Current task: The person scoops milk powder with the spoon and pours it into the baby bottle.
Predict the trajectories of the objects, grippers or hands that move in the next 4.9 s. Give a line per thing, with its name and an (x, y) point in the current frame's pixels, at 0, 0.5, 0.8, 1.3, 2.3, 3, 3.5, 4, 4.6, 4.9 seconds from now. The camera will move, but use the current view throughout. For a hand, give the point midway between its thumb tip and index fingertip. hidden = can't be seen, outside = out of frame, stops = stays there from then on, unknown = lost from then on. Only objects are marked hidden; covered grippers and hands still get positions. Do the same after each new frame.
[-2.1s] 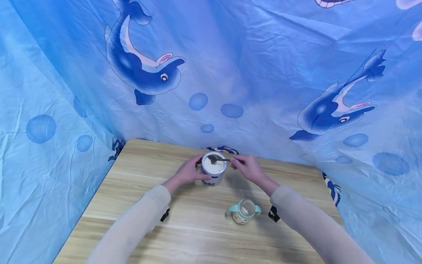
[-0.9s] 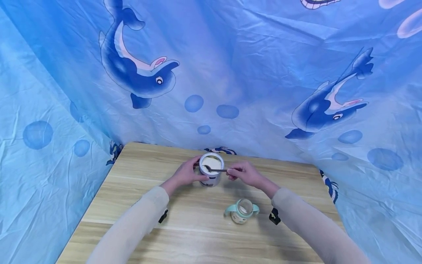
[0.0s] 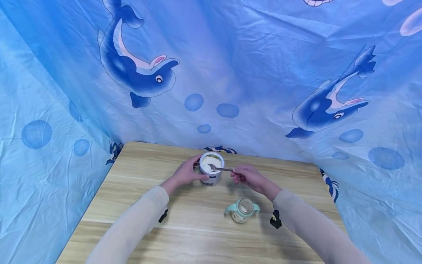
long-handled dark metal spoon: (225, 169) (228, 168) (228, 165) (226, 161) (226, 167) stops
right hand: (229, 174) (233, 174) (233, 171) (232, 165) (231, 171) (231, 172) (232, 172) stops

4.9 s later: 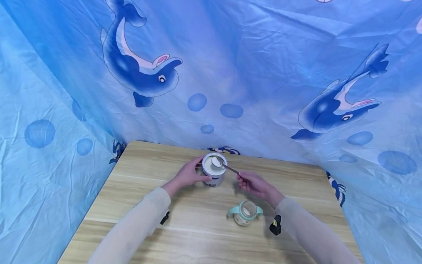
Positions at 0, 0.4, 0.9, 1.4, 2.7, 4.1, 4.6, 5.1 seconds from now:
long-handled dark metal spoon: (229, 168) (229, 168) (229, 169) (231, 166) (264, 182) (270, 205) stops
left hand: (205, 168) (205, 168) (205, 168) (205, 168) (226, 182) (243, 210) stops
right hand: (235, 177) (236, 178) (236, 177) (238, 175) (276, 193) (283, 213) (282, 211) (281, 209)

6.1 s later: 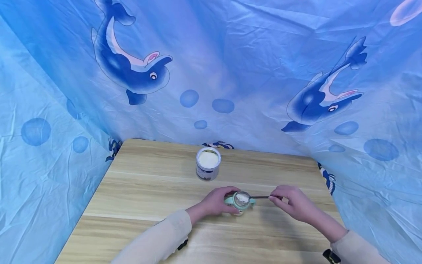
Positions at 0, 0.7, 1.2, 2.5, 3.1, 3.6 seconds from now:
long-handled dark metal spoon: (258, 197) (257, 199) (258, 198) (249, 166) (236, 161) (226, 161)
left hand: (237, 204) (237, 204) (237, 204) (203, 182) (187, 174) (183, 172)
right hand: (268, 203) (268, 204) (271, 202) (260, 174) (243, 166) (232, 165)

